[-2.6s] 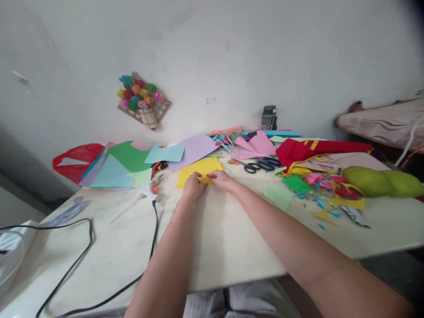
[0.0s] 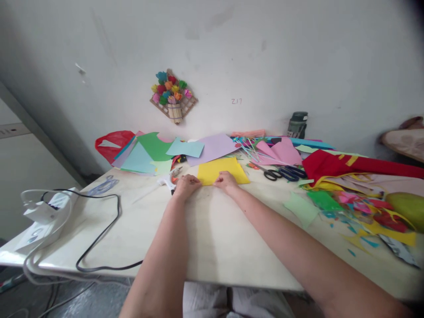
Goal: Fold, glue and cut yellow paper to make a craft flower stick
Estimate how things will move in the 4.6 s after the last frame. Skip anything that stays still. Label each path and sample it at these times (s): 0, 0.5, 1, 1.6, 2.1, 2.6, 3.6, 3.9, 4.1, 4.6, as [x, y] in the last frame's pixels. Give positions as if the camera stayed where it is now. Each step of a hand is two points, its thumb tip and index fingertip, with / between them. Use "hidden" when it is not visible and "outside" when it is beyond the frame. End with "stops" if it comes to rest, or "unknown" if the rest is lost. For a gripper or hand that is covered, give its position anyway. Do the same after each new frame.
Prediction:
left hand: [201, 184]/[199, 183] [200, 181]/[197, 183] [200, 181]/[196, 185] [199, 182]/[196, 179] [197, 184]/[202, 179] [209, 183]/[202, 180] [221, 191]/[213, 184] [223, 189]/[209, 185] [221, 190]/[208, 185] [203, 181]/[202, 181]
right hand: [214, 184]/[215, 184] [213, 182]/[216, 184] [213, 182]/[215, 184] [214, 183]/[215, 181] [214, 183]/[215, 181] [214, 183]/[215, 181] [218, 182]/[216, 182] [221, 182]/[216, 181] [225, 181]/[218, 179] [226, 182]/[224, 184]

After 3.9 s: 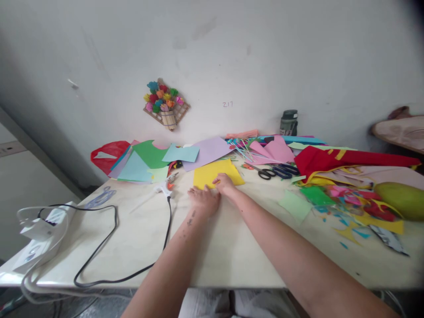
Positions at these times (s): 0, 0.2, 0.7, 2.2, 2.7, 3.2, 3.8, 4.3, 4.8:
yellow paper sheet: [217, 172] [218, 172] [217, 173] [202, 172] [213, 181] [225, 172] [220, 176] [214, 178] [213, 178]
left hand: [219, 192]/[205, 189] [217, 193]/[204, 189] [199, 185]/[198, 185] [186, 172]/[189, 170] [190, 172]/[194, 172] [209, 179]/[205, 184] [200, 180]/[197, 180] [196, 179]/[194, 178] [172, 189]/[166, 182]
right hand: [217, 185]/[213, 185] [221, 184]/[214, 182] [221, 185]/[220, 187] [239, 160]/[237, 163] [228, 173]/[231, 175] [241, 162]/[244, 168] [236, 170]/[237, 172] [214, 178]/[215, 169] unknown

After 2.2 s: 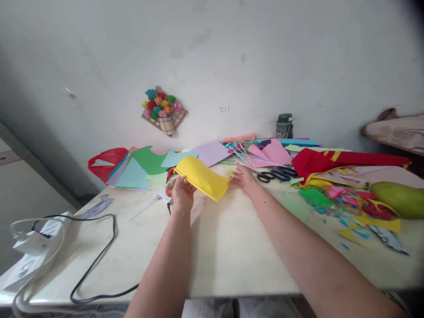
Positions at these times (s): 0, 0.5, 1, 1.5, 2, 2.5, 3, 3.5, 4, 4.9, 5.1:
yellow paper sheet: [202, 178] [213, 186] [224, 176] [219, 181] [213, 184] stops
white hot glue gun: [163, 193] [163, 193] [163, 193] [163, 193] [163, 193] [163, 189] [162, 178] [198, 164] [206, 159] [213, 165] [212, 166]
left hand: [185, 177]/[188, 175] [189, 178]/[193, 177] [209, 184]/[205, 189] [199, 185]/[197, 185] [195, 184]/[193, 183] [172, 195]/[165, 189] [170, 189]/[167, 179] [196, 175]/[198, 168] unknown
right hand: [238, 164]/[236, 167] [227, 177]/[230, 179] [240, 165]/[243, 171] [235, 173]/[237, 176] [214, 183]/[214, 174] unknown

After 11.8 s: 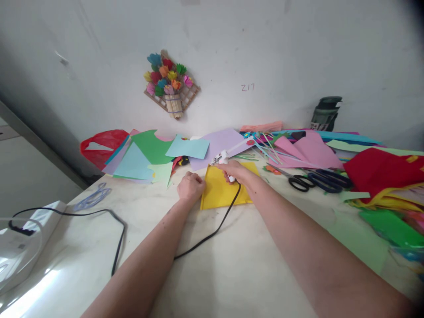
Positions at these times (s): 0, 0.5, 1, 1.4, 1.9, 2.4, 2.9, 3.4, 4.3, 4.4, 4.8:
white hot glue gun: [222, 159] [221, 160] [220, 160] [220, 161] [219, 161] [220, 163] [220, 163] [220, 165] [221, 168] stops
left hand: [203, 181]/[201, 183] [203, 181]/[201, 183] [203, 182]/[201, 183] [202, 181]/[201, 184] [202, 182]/[201, 184] [202, 188]/[201, 189] [200, 189]/[201, 191] [201, 189]/[201, 191] [200, 195]/[199, 195] stops
right hand: [215, 164]/[222, 171] [214, 165]/[221, 171] [213, 167]/[220, 171] [213, 167]/[220, 172] [212, 170]/[220, 173] [212, 169]/[221, 175] [211, 167]/[221, 177] [212, 171]/[222, 178] [212, 174]/[223, 182] stops

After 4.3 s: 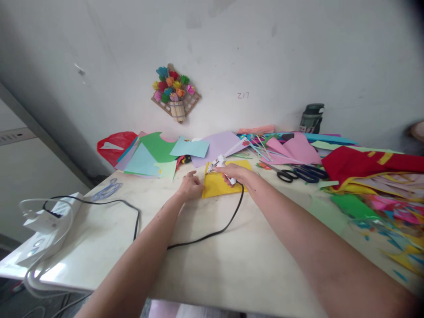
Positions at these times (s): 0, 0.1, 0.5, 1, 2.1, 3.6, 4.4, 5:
white hot glue gun: [219, 163] [220, 163] [219, 163] [220, 165] [222, 167] [221, 170] stops
left hand: [202, 186]/[201, 187] [202, 188]/[201, 188] [201, 188]/[202, 188] [201, 189]/[201, 189] [209, 199]/[201, 178] stops
right hand: [212, 168]/[221, 175] [212, 168]/[221, 175] [212, 169]/[221, 176] [211, 171]/[223, 178] [214, 170]/[221, 182] [215, 174]/[221, 182] [215, 178]/[224, 186] [215, 180]/[223, 188]

